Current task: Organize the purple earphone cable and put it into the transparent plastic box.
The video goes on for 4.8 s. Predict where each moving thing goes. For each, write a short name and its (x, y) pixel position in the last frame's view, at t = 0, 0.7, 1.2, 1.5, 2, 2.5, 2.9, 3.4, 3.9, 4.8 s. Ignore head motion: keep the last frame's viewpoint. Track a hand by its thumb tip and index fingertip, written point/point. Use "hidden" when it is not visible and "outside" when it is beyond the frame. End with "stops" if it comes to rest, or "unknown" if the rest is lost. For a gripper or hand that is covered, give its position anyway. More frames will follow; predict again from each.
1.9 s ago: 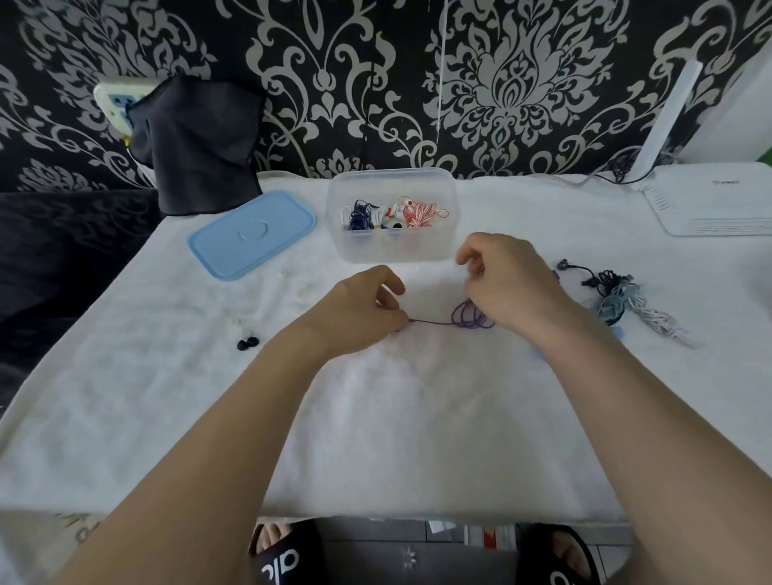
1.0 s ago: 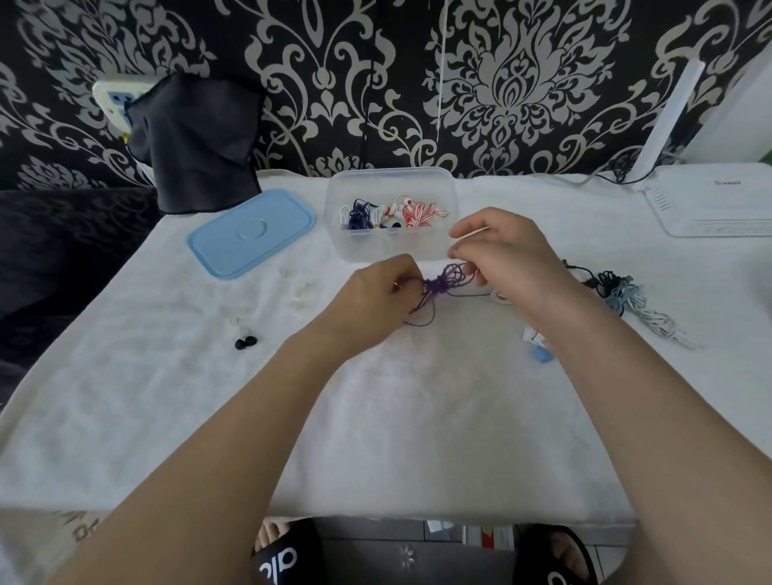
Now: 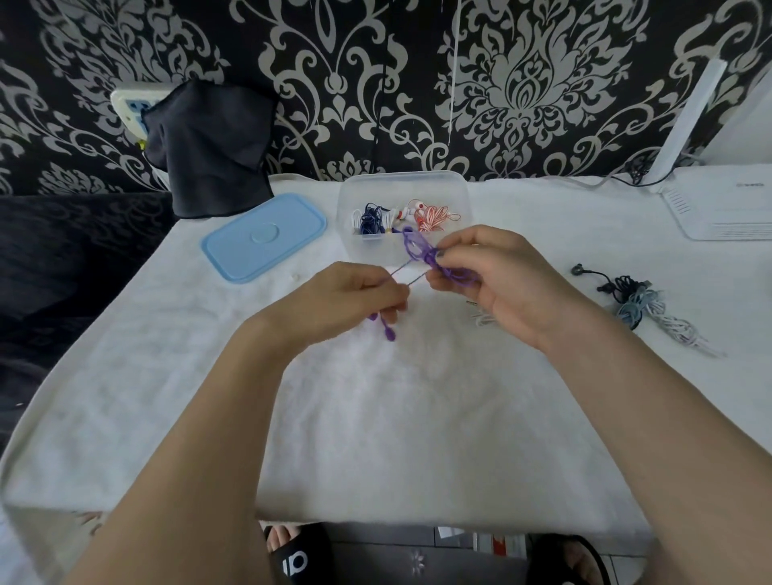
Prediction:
purple earphones: (432, 257) (401, 307) (382, 312) (376, 315) (435, 313) (396, 301) (384, 309) (397, 310) (398, 313) (421, 313)
translucent silicone ear tip: (313, 307) (313, 307) (313, 307) (313, 307) (313, 307) hidden hidden hidden hidden (379, 268)
left hand: (403, 285)/(404, 310) (358, 295)/(374, 311) (355, 295)/(376, 302) (354, 308)/(385, 320) (298, 275)/(317, 277) (304, 313)/(311, 291) (306, 320)/(304, 298) (324, 317)/(333, 313) (356, 296)/(358, 292) (367, 287)/(376, 273)
right hand: (439, 261)/(436, 255) (388, 321)/(368, 286) (387, 317)/(372, 305) (394, 317)/(371, 311) (400, 278)/(394, 273) (397, 285)/(383, 276) (389, 296)/(375, 289) (397, 289)/(383, 281) (395, 282)/(384, 280) (400, 269)/(387, 266)

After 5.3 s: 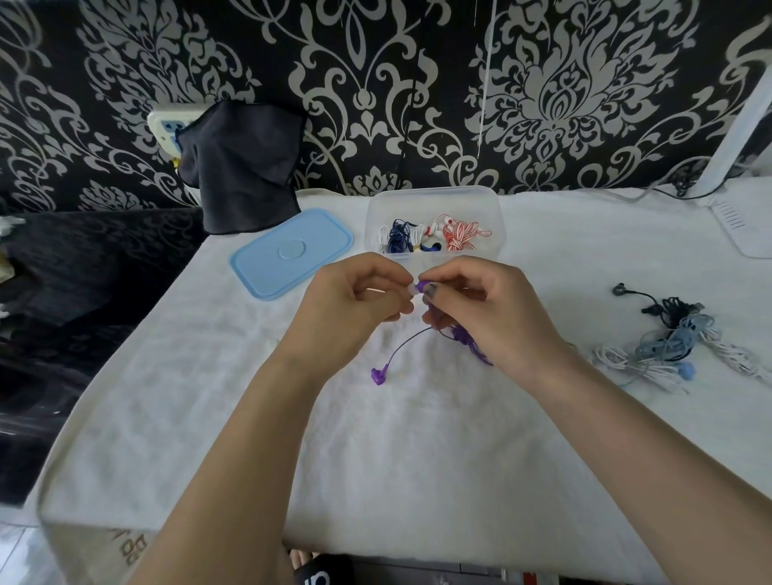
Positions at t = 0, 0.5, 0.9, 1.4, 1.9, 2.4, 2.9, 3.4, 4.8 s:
purple earphones: (463, 337) (435, 361) (445, 354) (441, 357) (442, 363) (439, 360) (438, 370) (443, 367) (403, 360)
translucent silicone ear tip: (413, 291) (418, 279) (417, 283) (414, 280) (422, 280) (421, 269) (423, 275) (425, 272) hidden
left hand: (395, 301)/(406, 290) (412, 285)/(418, 276) (413, 290)/(408, 285) (405, 282)/(406, 283) (417, 288)/(407, 284) (415, 277)/(413, 273) (424, 288)/(418, 278) (416, 278)/(418, 270) (370, 327)/(376, 343)
right hand: (432, 287)/(422, 284) (434, 285)/(417, 282) (432, 288)/(412, 281) (430, 286)/(411, 278) (432, 281)/(414, 277) (429, 273)/(424, 273) (425, 281)/(414, 277) (427, 278)/(415, 271) (396, 351)/(376, 333)

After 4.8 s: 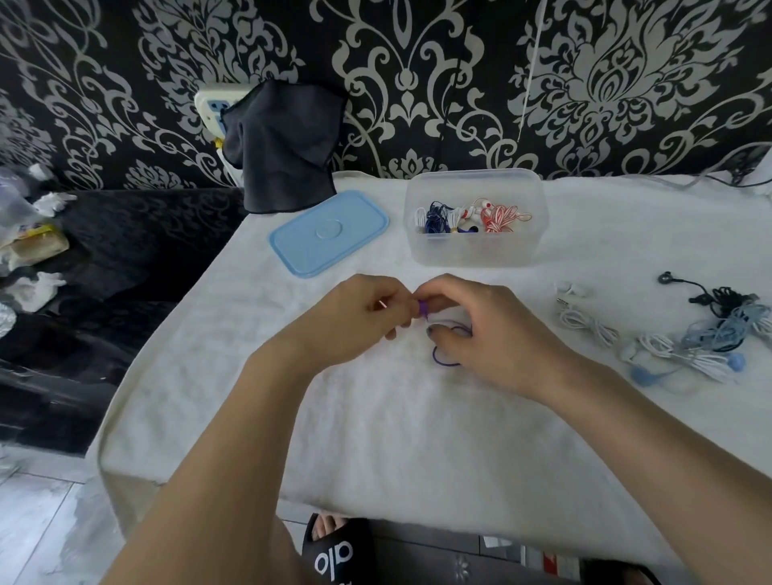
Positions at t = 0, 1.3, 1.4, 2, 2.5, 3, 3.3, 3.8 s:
purple earphones: (442, 338) (479, 354) stops
translucent silicone ear tip: hidden hidden hidden (435, 272) (449, 262) (451, 260) (452, 258) (455, 256)
left hand: (409, 304)/(415, 320) (424, 298)/(430, 288) (423, 297)/(433, 288) (420, 282)/(437, 274) (446, 264)/(451, 259) (445, 267)/(442, 253) (445, 265)/(438, 261) (449, 262)/(443, 258)
right hand: (435, 328)/(416, 310) (443, 282)/(434, 277) (443, 282)/(434, 276) (451, 270)/(442, 269) (464, 262)/(457, 259) (468, 264)/(457, 260) (469, 262)/(461, 255) (468, 261)/(458, 254)

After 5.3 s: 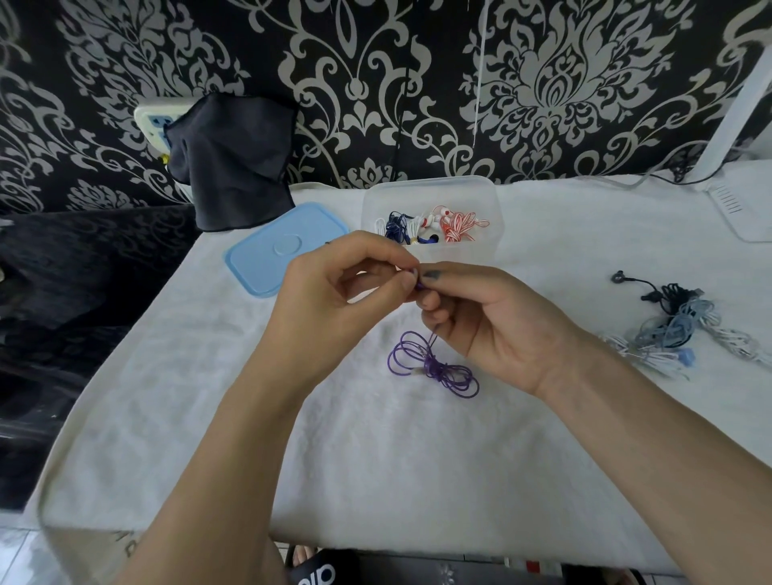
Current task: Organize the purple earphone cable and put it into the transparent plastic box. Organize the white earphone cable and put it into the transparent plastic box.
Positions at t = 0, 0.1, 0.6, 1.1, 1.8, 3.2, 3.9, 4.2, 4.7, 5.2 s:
purple earphones: (432, 365) (432, 365) (434, 365) (433, 365) (432, 359) (419, 208) (383, 221) stops
white earphones: (542, 329) (542, 329) (542, 329) (542, 329) (542, 329) (542, 329) (542, 329) (547, 322) (504, 322) (450, 365)
left hand: (405, 281)/(410, 271) (407, 284)/(412, 272) (400, 289)/(403, 282) (404, 288)/(406, 286) (387, 304)/(387, 309) (362, 216)/(368, 203) (371, 218)/(370, 205) (474, 291)/(471, 271) (442, 321)/(470, 285) (378, 302)/(383, 311)
right hand: (417, 279)/(406, 276) (418, 280)/(408, 276) (434, 286)/(399, 279) (427, 289)/(405, 288) (439, 322)/(428, 277) (414, 180)/(407, 177) (488, 163)/(461, 137) (544, 309)/(536, 291) (480, 300)/(464, 292) (399, 312)/(401, 307)

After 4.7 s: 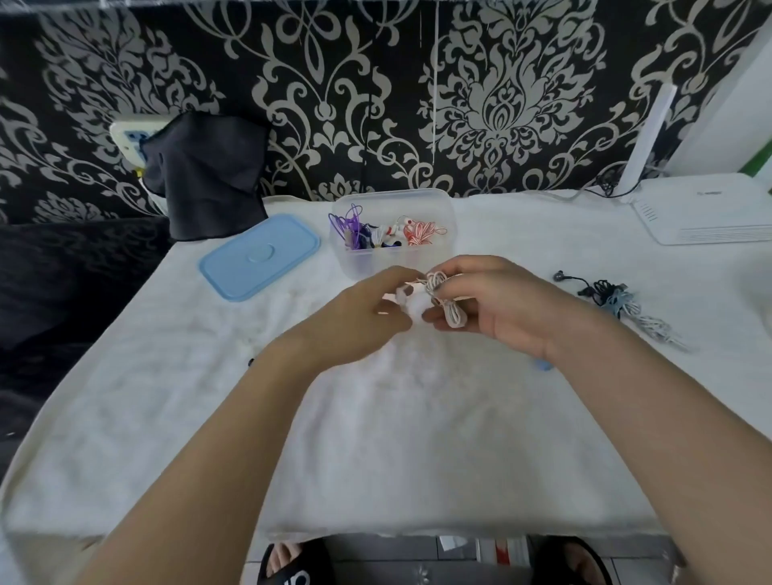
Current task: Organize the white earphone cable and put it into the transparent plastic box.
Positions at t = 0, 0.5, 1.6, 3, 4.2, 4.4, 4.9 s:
white earphones: (444, 299) (415, 334) (369, 341) (371, 339) (380, 346) (379, 344) (390, 340)
white silicone ear tip: hidden hidden hidden hidden (323, 350) (322, 344) (323, 323)
left hand: (403, 315)/(427, 282) (345, 298)/(349, 307) (228, 303)/(243, 301) (242, 349)/(246, 348) (317, 357)/(330, 345) (316, 347)/(325, 344) (323, 330)/(322, 325)
right hand: (436, 294)/(422, 288) (363, 305)/(366, 302) (337, 318)/(324, 312) (337, 309)/(325, 311) (362, 325)/(354, 328) (354, 323)/(345, 325) (343, 308)/(341, 310)

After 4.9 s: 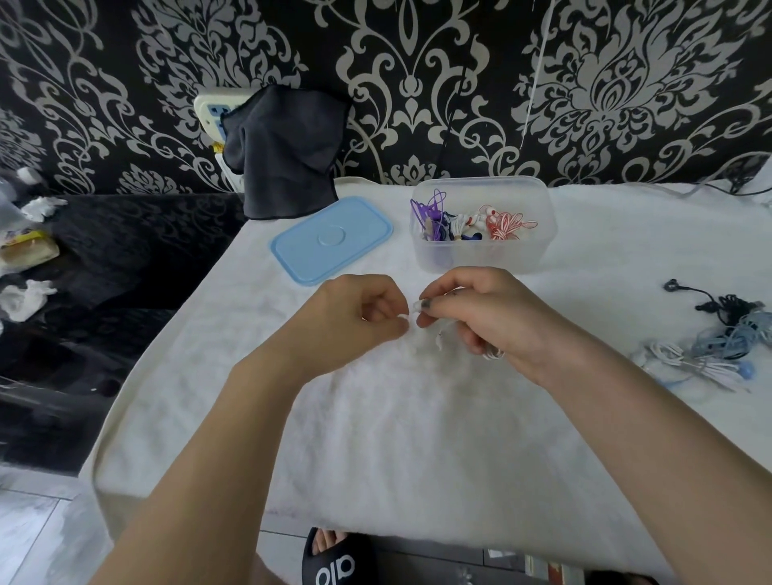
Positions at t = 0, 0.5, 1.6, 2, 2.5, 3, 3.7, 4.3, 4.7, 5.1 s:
white earphones: (485, 346) (484, 345) (484, 328) (486, 325) (476, 321) (465, 319) (465, 333) (471, 330) (475, 327) (474, 336)
white silicone ear tip: (404, 318) (407, 305) (408, 287) (416, 282) (426, 274) (427, 273) hidden hidden hidden hidden
white silicone ear tip: hidden hidden (421, 350) (421, 350) (421, 350) (421, 350) (421, 350) (421, 350) (411, 352) (407, 306)
left hand: (403, 326)/(404, 320) (409, 319)/(398, 306) (406, 305)/(409, 289) (409, 292)/(406, 278) (407, 292)/(411, 287) (412, 313)/(432, 319) (420, 290)/(409, 296) (393, 288)/(409, 299) (405, 361)/(411, 351) (399, 315)/(398, 310)
right hand: (429, 305)/(425, 306) (430, 302)/(423, 302) (422, 292)/(419, 292) (430, 282)/(428, 283) (432, 277)/(432, 272) (433, 282)/(417, 268) (428, 280)/(421, 303) (429, 297)/(427, 294) (429, 291)/(428, 287) (431, 300)/(425, 302)

